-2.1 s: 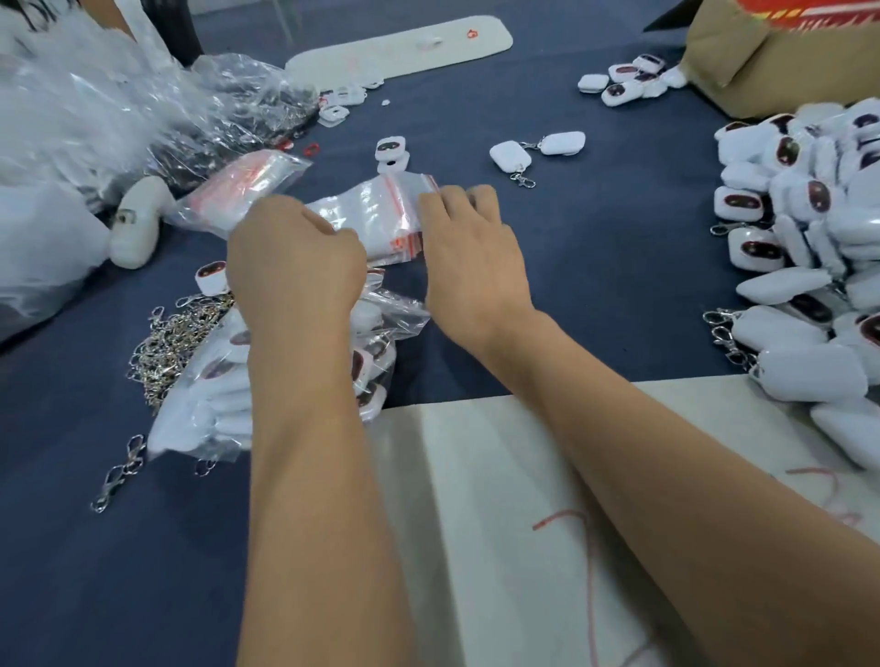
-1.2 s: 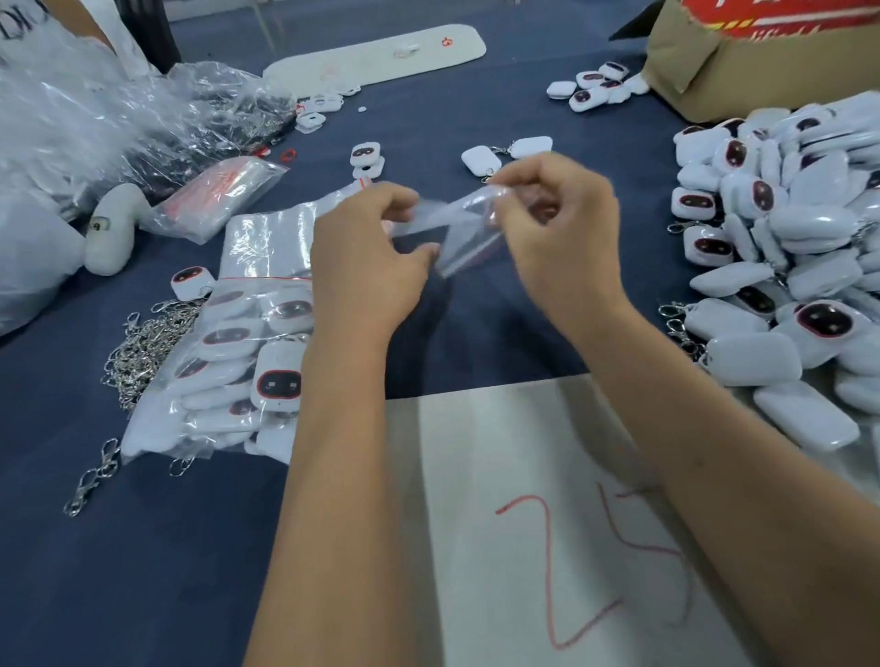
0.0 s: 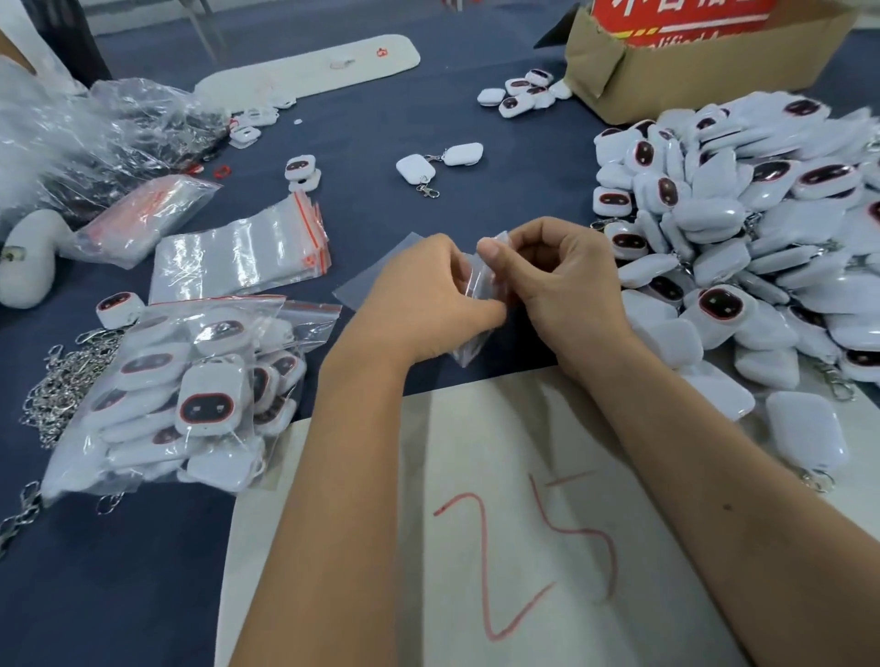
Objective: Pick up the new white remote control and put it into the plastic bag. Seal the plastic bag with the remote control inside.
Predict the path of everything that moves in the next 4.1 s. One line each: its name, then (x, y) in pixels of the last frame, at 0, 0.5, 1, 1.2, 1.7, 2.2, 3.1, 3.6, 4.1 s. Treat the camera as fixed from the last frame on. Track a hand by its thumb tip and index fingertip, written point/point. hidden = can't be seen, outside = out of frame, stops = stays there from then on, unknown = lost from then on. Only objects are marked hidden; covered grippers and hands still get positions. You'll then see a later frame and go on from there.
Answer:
clear zip plastic bag: (461, 292) (470, 289) (487, 264) (479, 259) (465, 270) (370, 253) (427, 335) stops
white keychain remote control: hidden hidden hidden hidden hidden (564, 224) (488, 266) (467, 262) (467, 265)
left hand: (500, 311)/(468, 294) (487, 303)/(478, 287) (487, 277)/(482, 284) (497, 245)/(470, 283) (490, 262)/(471, 300) (362, 223)/(356, 253) (457, 264)/(461, 262) (459, 266)/(457, 261) (445, 258)/(455, 267)
right hand: (479, 248)/(498, 265) (474, 257)/(515, 273) (510, 256)/(533, 261) (607, 261)/(656, 253) (601, 317)/(678, 274) (564, 239)/(596, 218) (478, 254)/(473, 223) (469, 295)/(461, 238) (466, 286)/(460, 246)

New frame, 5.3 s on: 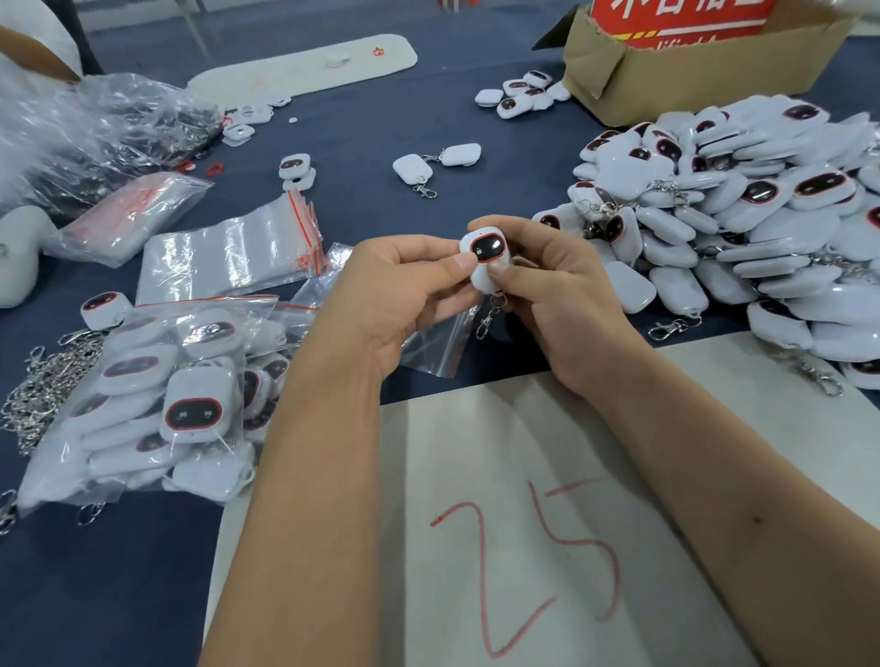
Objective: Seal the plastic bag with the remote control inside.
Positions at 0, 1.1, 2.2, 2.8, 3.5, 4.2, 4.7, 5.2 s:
white keychain remote control: (557, 221) (552, 231) (449, 308) (471, 275) (477, 261) (505, 300) (503, 294) (497, 294)
left hand: (469, 266)/(476, 260) (572, 207)/(554, 206) (442, 249)/(438, 294) (449, 287)/(462, 265) (468, 287)/(468, 246) (478, 294)/(500, 307) (479, 290)/(500, 294) (488, 305)/(491, 296)
right hand: (488, 269)/(472, 237) (655, 57)/(663, 41) (468, 298)/(444, 280) (477, 283)/(491, 284) (477, 281)/(483, 268) (506, 249)/(482, 286) (513, 234)/(479, 258) (503, 244)/(477, 249)

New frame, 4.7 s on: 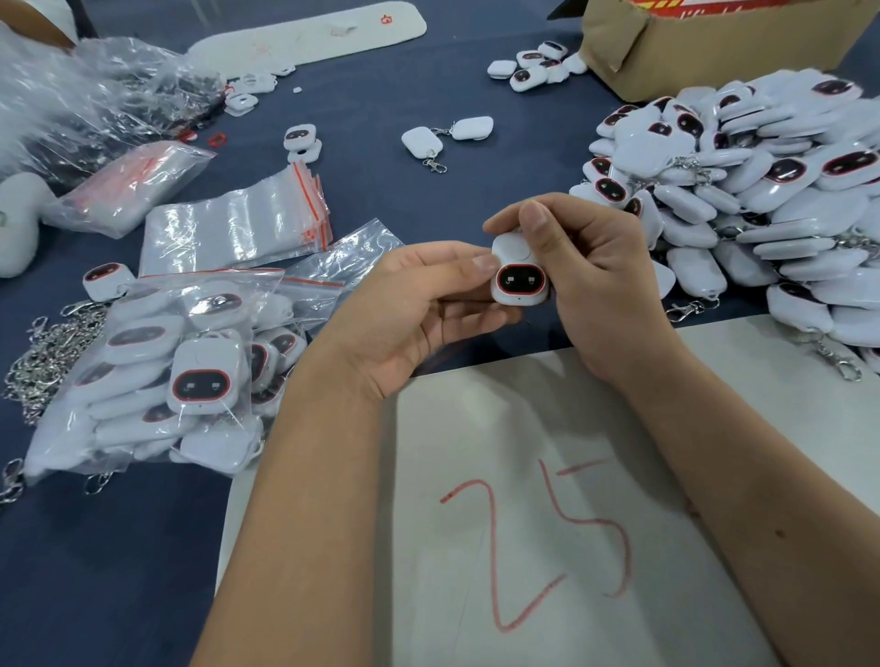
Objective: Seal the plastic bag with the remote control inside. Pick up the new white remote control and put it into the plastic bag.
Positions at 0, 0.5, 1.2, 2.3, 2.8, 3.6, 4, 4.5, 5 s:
clear zip plastic bag: (357, 268) (357, 268) (357, 268) (357, 268) (380, 263) (433, 280) (450, 275) (439, 265) (393, 248)
white keychain remote control: (518, 270) (512, 270) (477, 254) (472, 269) (491, 241) (498, 267) (525, 275) (543, 258) (537, 263)
left hand: (493, 265)/(515, 270) (503, 280)/(505, 272) (472, 271)/(474, 259) (467, 260)/(466, 265) (429, 337)/(419, 335) (423, 245)/(435, 263) (453, 241)/(448, 251) (419, 239)/(422, 259) (489, 275)/(473, 247)
right hand: (531, 207)/(494, 232) (520, 217)/(491, 223) (495, 260)/(481, 250) (483, 273)/(459, 229) (502, 244)/(490, 213) (501, 269)/(484, 238) (477, 260)/(473, 284) (485, 244)/(500, 273) (480, 250)/(492, 274)

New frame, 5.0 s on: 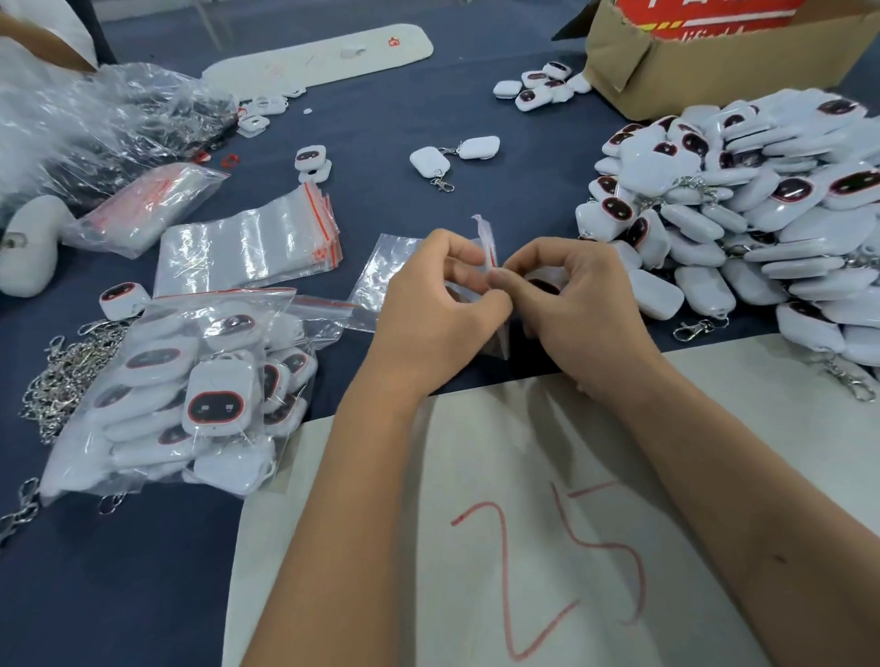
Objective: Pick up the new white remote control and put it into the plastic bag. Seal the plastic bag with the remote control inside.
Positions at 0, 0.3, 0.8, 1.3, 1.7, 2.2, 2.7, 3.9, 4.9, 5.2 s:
clear zip plastic bag: (406, 275) (441, 267) (404, 216) (418, 238) (416, 270) (383, 277) (385, 261) (381, 303) (372, 301) (373, 300)
white keychain remote control: (546, 283) (554, 277) (540, 277) (507, 284) (503, 293) hidden hidden (361, 318) stops
white keychain remote control: (624, 256) (624, 256) (624, 256) (624, 256) (624, 256) (624, 256) (624, 256) (530, 228) (499, 265) (495, 264)
left hand: (498, 296)/(482, 267) (490, 303)/(484, 289) (379, 243)/(378, 245) (458, 290)/(455, 300) (463, 281)/(453, 315) (493, 234)/(473, 285) (475, 215)/(469, 273) (480, 236)/(482, 243) (490, 274)/(491, 266) (485, 273)/(491, 269)
right hand: (489, 270)/(501, 294) (500, 271)/(510, 292) (509, 259)/(507, 271) (508, 275)/(501, 250) (500, 265)/(515, 261) (500, 279)/(506, 275) (509, 288)/(463, 250) (530, 248)/(533, 220) (513, 267)/(496, 255) (508, 264)/(493, 252)

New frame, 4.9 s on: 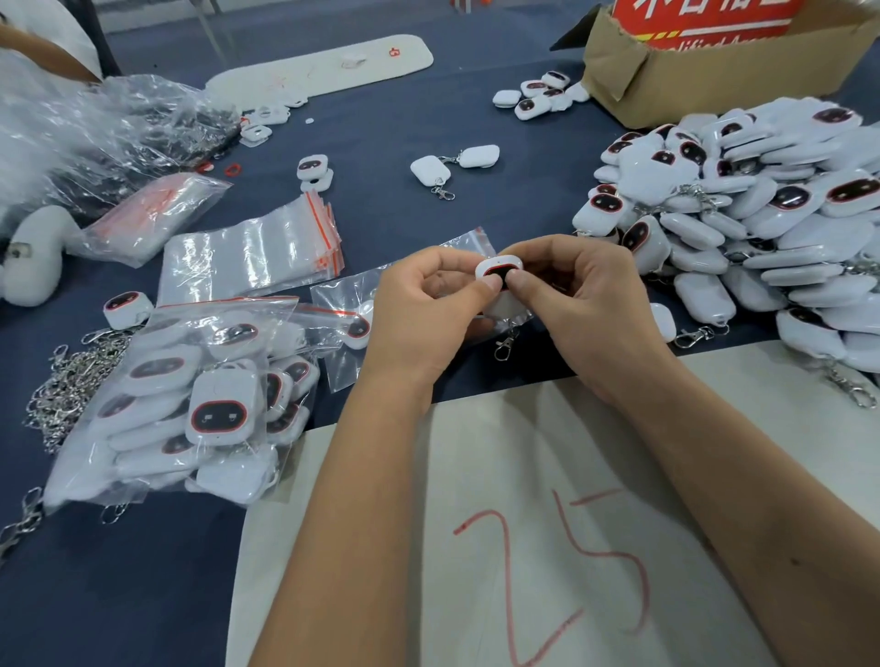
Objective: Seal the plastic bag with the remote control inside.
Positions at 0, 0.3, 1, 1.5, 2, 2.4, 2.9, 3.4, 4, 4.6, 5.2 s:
clear zip plastic bag: (374, 309) (374, 308) (370, 306) (365, 310) (364, 306) (375, 304) (373, 304) (379, 305) (395, 310) (365, 305) (341, 321)
white keychain remote control: (357, 327) (358, 326) (357, 328) (355, 330) (355, 329) (361, 325) (359, 325) (360, 325) (350, 327) (356, 327) (341, 341)
white keychain remote control: (499, 274) (495, 273) (489, 277) (505, 253) (505, 255) (513, 277) (507, 277) (533, 249) (496, 276) hidden hidden
left hand: (491, 282)/(492, 274) (486, 280)/(491, 276) (481, 280)/(482, 284) (501, 264)/(499, 248) (488, 281)/(490, 256) (517, 319)/(502, 283) (523, 314)/(504, 275) (504, 293)/(472, 264) (453, 296)/(464, 311) (467, 264)/(469, 276) (443, 239)/(452, 245)
right hand: (513, 274)/(497, 263) (508, 272)/(493, 260) (502, 280)/(488, 265) (492, 275)/(495, 267) (528, 254)/(512, 244) (528, 263)/(509, 257) (524, 261)/(508, 250) (555, 240)/(538, 229) (513, 267)/(510, 252) (503, 300)/(479, 269) (509, 346)/(432, 297)

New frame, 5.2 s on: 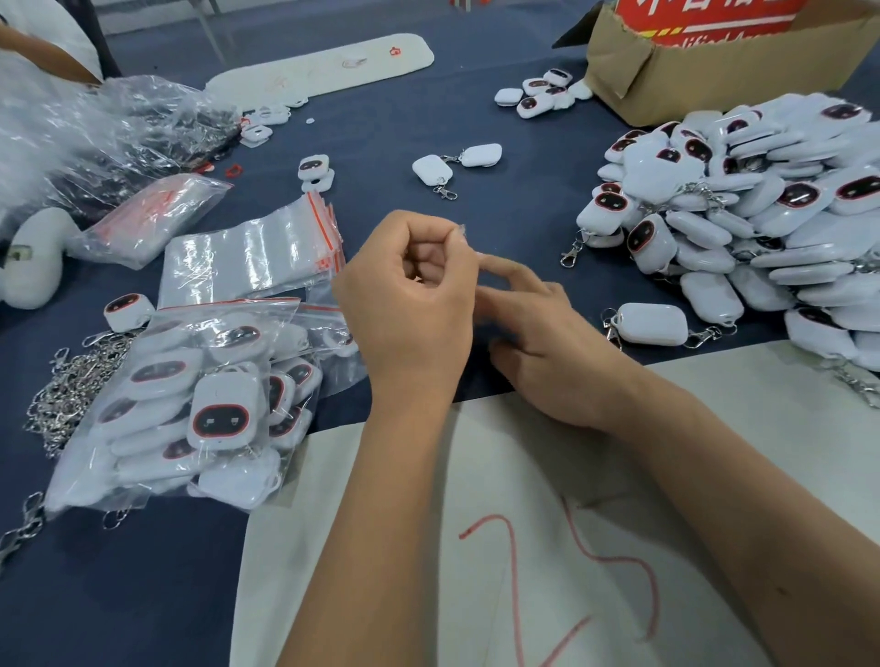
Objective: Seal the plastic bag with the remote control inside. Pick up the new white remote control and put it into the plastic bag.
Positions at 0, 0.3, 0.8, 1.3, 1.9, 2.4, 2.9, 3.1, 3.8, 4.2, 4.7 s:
clear zip plastic bag: (344, 323) (401, 307) (463, 278) (406, 317) (390, 314) (376, 316) (378, 316) (374, 316) stops
white keychain remote control: (344, 344) (355, 345) (354, 341) (367, 329) (353, 334) stops
white keychain remote control: hidden hidden hidden (416, 316) (397, 316) hidden hidden hidden hidden hidden hidden
white keychain remote control: (650, 325) (650, 325) (650, 325) (570, 313) (545, 293) (526, 268) (551, 240) (529, 263) (515, 271) (510, 276) (510, 277)
left hand: (446, 239)/(456, 245) (448, 232)/(459, 238) (434, 230)/(443, 241) (514, 307)/(529, 299) (495, 269)/(517, 258) (496, 269)/(497, 261) (489, 269)/(481, 265) (474, 272)/(472, 267) (490, 275)/(489, 269) stops
right hand: (514, 347)/(436, 298) (524, 330)/(458, 267) (544, 295)/(503, 260) (560, 329)/(528, 272) (542, 240)/(528, 281) (494, 294)/(497, 273) (536, 255)/(529, 250) (520, 281)/(504, 271) (510, 291)/(488, 272) (509, 294)/(486, 283) (505, 294)/(481, 283)

